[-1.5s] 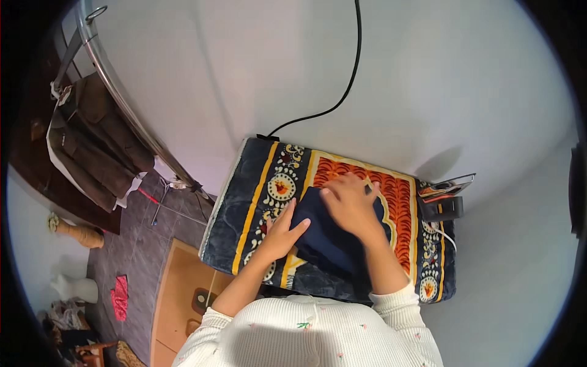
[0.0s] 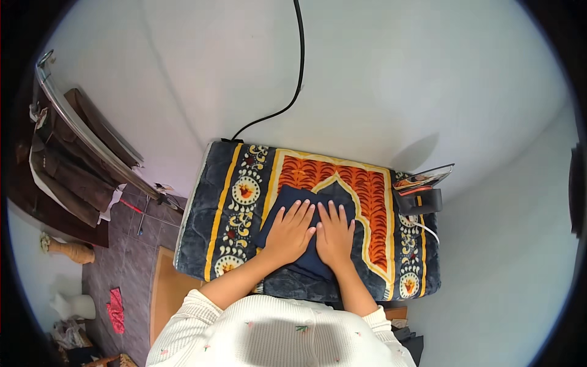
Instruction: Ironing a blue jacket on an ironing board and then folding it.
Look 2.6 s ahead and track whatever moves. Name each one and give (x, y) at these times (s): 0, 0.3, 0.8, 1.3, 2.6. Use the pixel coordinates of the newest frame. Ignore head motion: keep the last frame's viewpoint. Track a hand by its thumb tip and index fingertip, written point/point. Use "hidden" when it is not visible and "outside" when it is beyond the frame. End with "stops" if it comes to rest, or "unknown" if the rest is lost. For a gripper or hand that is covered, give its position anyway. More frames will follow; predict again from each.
folded navy blue jacket: (303, 232) (303, 232) (303, 232) (301, 235) (347, 255)
left hand: (312, 228)/(311, 207) (301, 217)/(299, 194) (294, 245)/(295, 215) (280, 264)/(278, 239) (321, 243)/(304, 242)
right hand: (319, 225)/(321, 205) (321, 224)/(325, 206) (335, 245)/(337, 231) (306, 211)/(326, 197) (357, 264)/(362, 265)

